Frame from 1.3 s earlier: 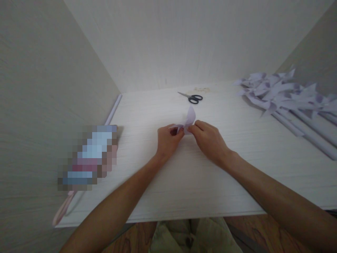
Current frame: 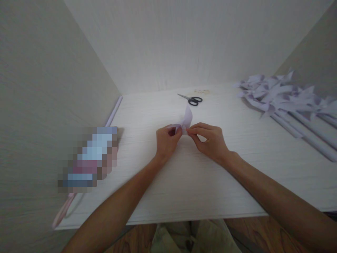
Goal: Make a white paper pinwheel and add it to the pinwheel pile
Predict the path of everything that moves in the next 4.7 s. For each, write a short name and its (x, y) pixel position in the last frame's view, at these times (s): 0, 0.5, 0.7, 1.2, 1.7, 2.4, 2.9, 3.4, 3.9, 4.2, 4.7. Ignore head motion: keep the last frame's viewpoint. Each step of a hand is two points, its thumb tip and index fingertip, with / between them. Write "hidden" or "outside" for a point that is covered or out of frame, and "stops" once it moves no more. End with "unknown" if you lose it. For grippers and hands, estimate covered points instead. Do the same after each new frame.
right hand: (191, 133)/(186, 135) (191, 132)/(189, 135) (190, 132)/(190, 136) (189, 130)/(192, 135) (188, 131)/(193, 136) (190, 131)/(191, 135) (192, 129)/(193, 134) stops

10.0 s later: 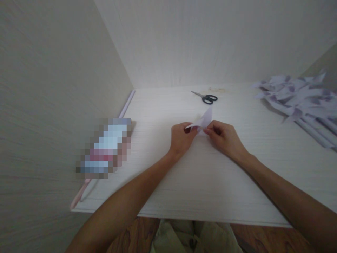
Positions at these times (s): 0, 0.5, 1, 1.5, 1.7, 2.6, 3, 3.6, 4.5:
left hand: (199, 126)/(199, 131) (198, 128)/(201, 129) (199, 127)/(201, 129) (201, 128)/(201, 132) (200, 126)/(200, 133) (198, 125)/(199, 134) (196, 125)/(196, 136) (201, 125)/(208, 122) (200, 125)/(203, 134)

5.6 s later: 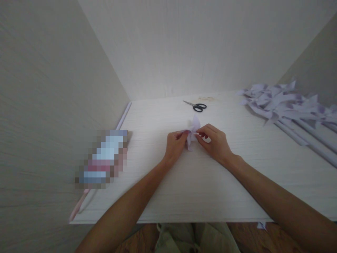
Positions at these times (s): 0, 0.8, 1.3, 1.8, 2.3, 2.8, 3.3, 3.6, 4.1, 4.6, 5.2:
left hand: (188, 131)/(191, 140) (191, 132)/(192, 142) (188, 138)/(198, 136) (188, 137)/(192, 141) (187, 137)/(190, 141) (187, 138)/(191, 142) (188, 138)/(192, 140) (187, 137)/(191, 140) (188, 138)/(193, 140) (193, 135)/(192, 135) (196, 139)/(197, 139)
right hand: (198, 135)/(196, 136) (198, 135)/(194, 138) (198, 133)/(196, 134) (196, 137)/(196, 137) (195, 137)/(195, 137) (195, 140)/(195, 138) (194, 139)/(194, 137) (197, 137)/(197, 135) (195, 138)/(196, 136) (206, 124)/(204, 122) (200, 134)/(198, 133)

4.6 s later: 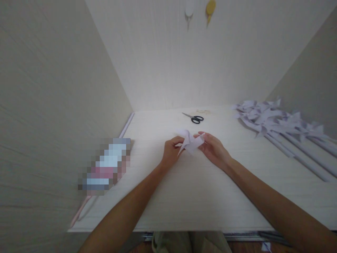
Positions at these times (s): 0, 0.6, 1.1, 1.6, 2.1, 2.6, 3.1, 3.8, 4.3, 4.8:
white paper pinwheel head: (189, 142) (196, 145) (196, 144) (196, 144) (203, 138) (204, 137) (203, 137) (207, 136) (206, 138) (205, 140)
rolled white paper stick: (125, 128) (125, 128) (125, 128) (125, 128) (125, 128) (125, 128) (141, 125) (169, 119) (186, 152) (185, 158)
left hand: (191, 145)/(190, 145) (194, 149)/(195, 148) (195, 152)/(195, 147) (196, 151)/(193, 146) (193, 151)/(191, 141) (180, 137)/(179, 136) unknown
right hand: (203, 136)/(201, 134) (197, 145)/(196, 143) (198, 144)/(198, 142) (198, 145)/(198, 142) (204, 139)/(204, 135) (205, 137)/(204, 135) (204, 136)/(203, 134) (209, 136)/(208, 133) (207, 138)/(207, 134) (206, 139)/(207, 135)

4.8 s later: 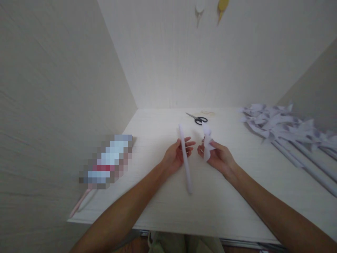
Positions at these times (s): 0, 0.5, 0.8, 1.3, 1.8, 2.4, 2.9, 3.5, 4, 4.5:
white paper pinwheel head: (207, 143) (216, 142) (212, 139) (209, 139) (207, 137) (205, 139) (204, 139) (203, 142) stops
rolled white paper stick: (185, 160) (191, 168) (195, 175) (195, 175) (194, 176) (194, 176) (193, 176) stops
left hand: (182, 139)/(191, 139) (195, 148)/(196, 144) (201, 156)/(198, 142) (201, 157)/(199, 142) (201, 157)/(199, 143) (202, 158)/(199, 143) (202, 158)/(199, 143) (202, 160)/(201, 145) stops
right hand: (208, 141)/(209, 138) (214, 140)/(215, 136) (213, 139)/(213, 136) (210, 139)/(211, 137) (209, 140)/(210, 136) (207, 138)/(202, 138) (206, 139)/(202, 139) stops

